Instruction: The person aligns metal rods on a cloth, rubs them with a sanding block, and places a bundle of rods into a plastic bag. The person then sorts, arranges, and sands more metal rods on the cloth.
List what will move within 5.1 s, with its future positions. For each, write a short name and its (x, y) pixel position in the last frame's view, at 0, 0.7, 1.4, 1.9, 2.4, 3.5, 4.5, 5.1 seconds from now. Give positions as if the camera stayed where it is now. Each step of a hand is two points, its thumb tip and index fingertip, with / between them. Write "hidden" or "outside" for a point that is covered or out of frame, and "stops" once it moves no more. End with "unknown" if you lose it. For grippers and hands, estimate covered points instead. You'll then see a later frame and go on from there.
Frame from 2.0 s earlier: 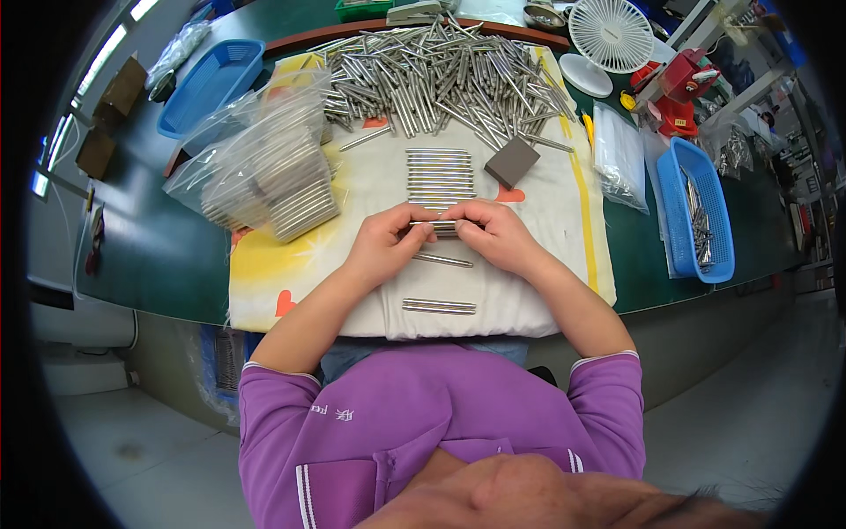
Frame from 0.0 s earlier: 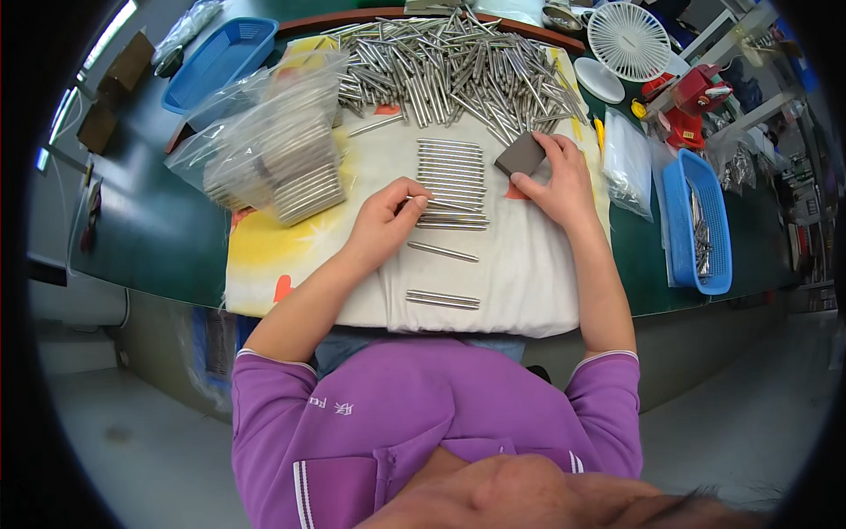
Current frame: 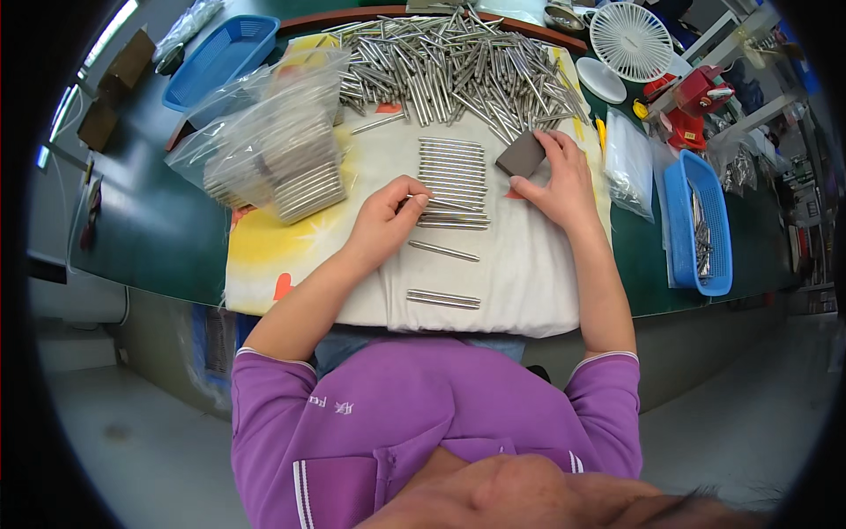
dark gray sanding block: (521, 156) (458, 222) (474, 200) (475, 206) (501, 177) (471, 202) (497, 182) (498, 172)
right hand: (517, 182)/(539, 133) (467, 254)/(458, 201) (474, 238)/(473, 184) (475, 238)/(476, 185) (495, 206)/(507, 158) (466, 237)/(474, 180) (485, 214)/(500, 163) (489, 203)/(500, 157)

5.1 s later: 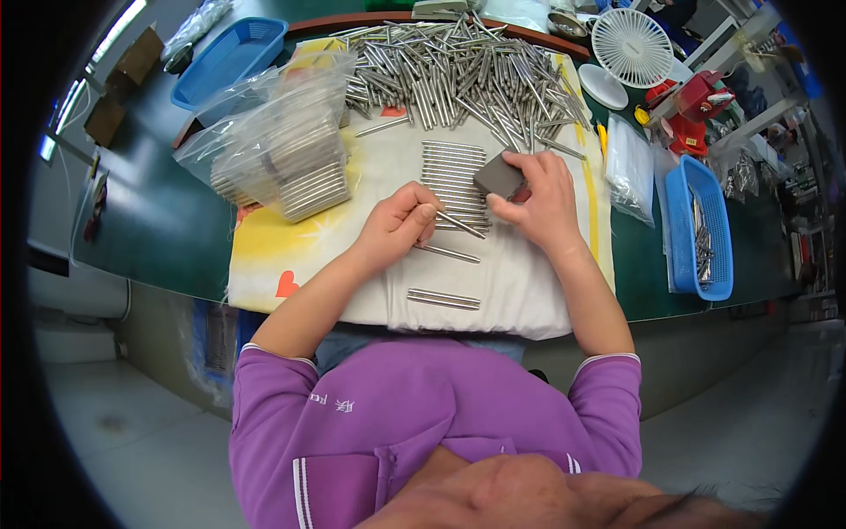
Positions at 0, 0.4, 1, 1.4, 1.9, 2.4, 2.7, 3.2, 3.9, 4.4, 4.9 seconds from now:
dark gray sanding block: (500, 176) (521, 174) stops
single metal rod: (455, 221) (454, 210) (459, 229) (454, 243) (453, 245) (455, 224) (449, 239) stops
single metal rod: (443, 295) (443, 295) (443, 295) (443, 295) (443, 295) (443, 295) (443, 295) (443, 295) (448, 296) (449, 277) (443, 261)
single metal rod: (443, 302) (443, 302) (443, 302) (443, 302) (443, 302) (443, 302) (443, 302) (443, 302) (447, 303) (442, 295) (444, 281)
left hand: (431, 206)/(436, 210) (424, 200)/(433, 200) (453, 238)/(466, 238) (452, 247)/(469, 246) (453, 247)/(467, 250) (446, 241)/(456, 229) (426, 237)/(423, 232) (407, 259)/(412, 246) (408, 321)/(423, 302) (406, 318)/(423, 282) (411, 326)/(422, 276)
right hand: (491, 207)/(502, 162) (471, 228)/(483, 213) (480, 206)/(486, 204) (472, 209)/(477, 210) (469, 214)/(473, 212) (479, 210)/(481, 210) (479, 247)/(488, 238) (469, 258)/(480, 244) (478, 241)/(485, 233) (471, 320)/(464, 294) (461, 319)/(463, 267)

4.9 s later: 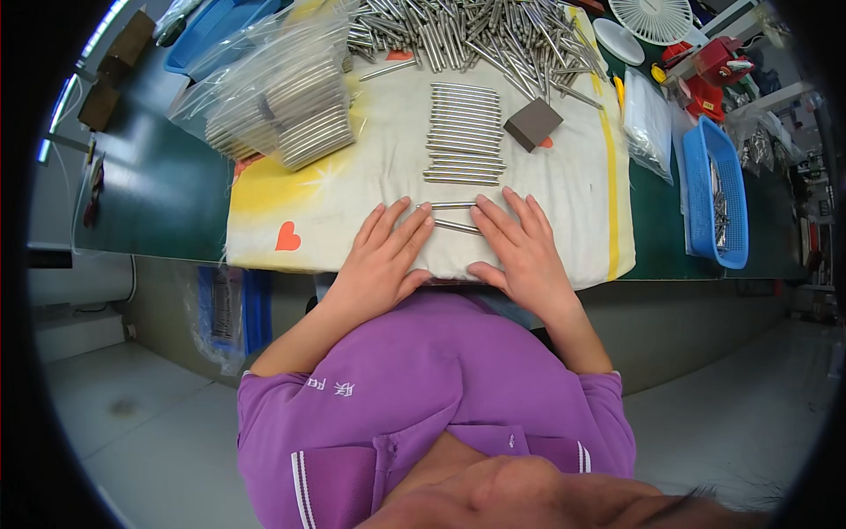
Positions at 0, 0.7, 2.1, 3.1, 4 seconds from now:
single metal rod: (456, 226) (464, 224) (456, 224) (455, 207) hidden
left hand: (420, 277)/(432, 222) (432, 263)/(434, 205) (428, 262)/(436, 223) (431, 261)/(429, 201) (466, 188)/(462, 135)
right hand: (474, 269)/(476, 212) (498, 243)/(499, 233) (481, 256)/(480, 218) (463, 264)/(480, 191) (471, 90)/(470, 79)

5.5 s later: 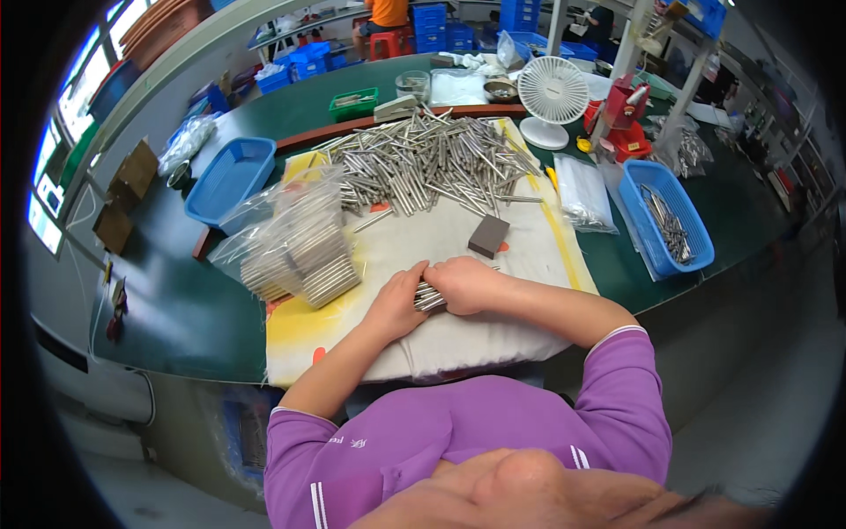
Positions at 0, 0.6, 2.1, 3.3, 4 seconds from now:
bundle of metal rods: (430, 295) hidden (434, 271) (452, 287) (443, 317)
left hand: (430, 308)/(428, 262) (452, 299)/(461, 282) (450, 289)/(442, 249) (456, 315)/(465, 273) (464, 308)/(461, 324)
right hand: (447, 297)/(435, 279) (416, 314)/(409, 293) (429, 307)/(421, 287) (427, 305)/(427, 278) (443, 297)/(430, 285)

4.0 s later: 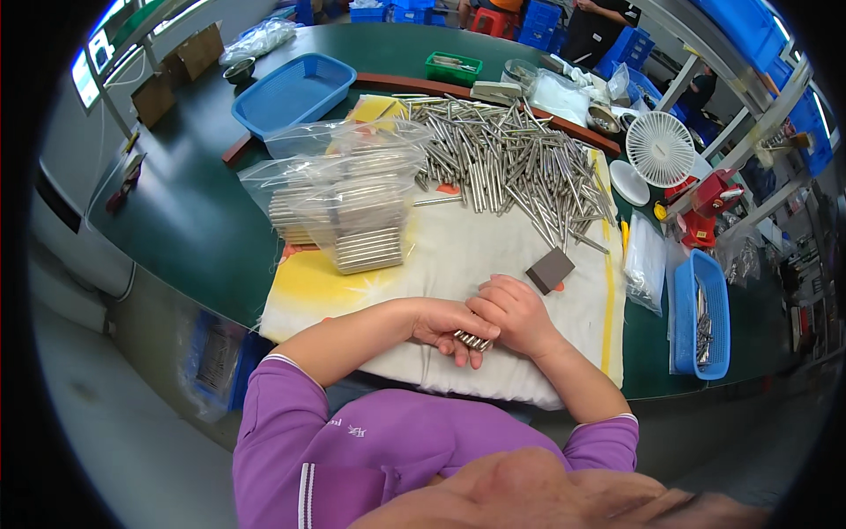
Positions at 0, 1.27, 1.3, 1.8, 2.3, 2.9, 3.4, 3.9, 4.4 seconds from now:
bundle of metal rods: (475, 337) (488, 315) (488, 315) (491, 287) (516, 263) (353, 208) (377, 214) (360, 205) (363, 208)
left hand: (496, 333)/(485, 347) (486, 349)/(515, 287) (487, 353)/(517, 299) (321, 206)/(319, 185) (315, 218)/(318, 209) (323, 234)/(317, 225) (322, 233)/(320, 225) (331, 235)/(326, 226) (307, 210)/(298, 207)
right hand: (478, 313)/(472, 298) (452, 331)/(451, 292) (451, 333)/(449, 294) (465, 304)/(471, 288) (494, 256)/(503, 245) (377, 220)/(352, 204) (403, 232)/(386, 223) (398, 228)/(388, 222) (350, 229)/(354, 211)

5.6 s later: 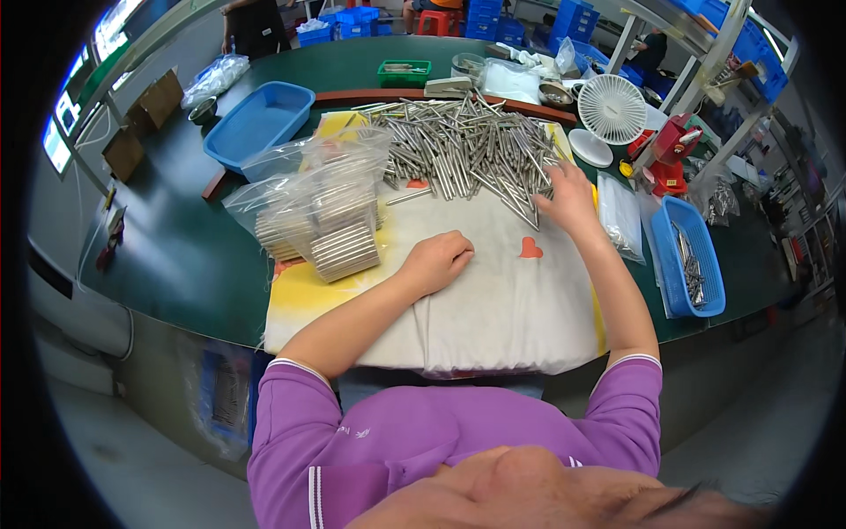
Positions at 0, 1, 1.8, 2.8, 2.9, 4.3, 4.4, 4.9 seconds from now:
bundle of metal rods: hidden hidden (492, 167) (503, 262) (502, 262) (499, 240) (507, 237) (507, 226)
left hand: (468, 259)/(468, 253) (461, 268)/(467, 256) (454, 235)/(445, 223) (530, 250)/(528, 233) (529, 253)/(529, 234) (483, 215)/(490, 212) (498, 220)/(492, 204) (406, 213)/(412, 206)
right hand: (539, 196)/(548, 164) (405, 164)/(412, 148) (481, 182)/(500, 150) (476, 265)/(482, 239) (475, 263)/(482, 240) (478, 242)/(489, 224) (487, 234)/(499, 218) (488, 231)/(494, 216)

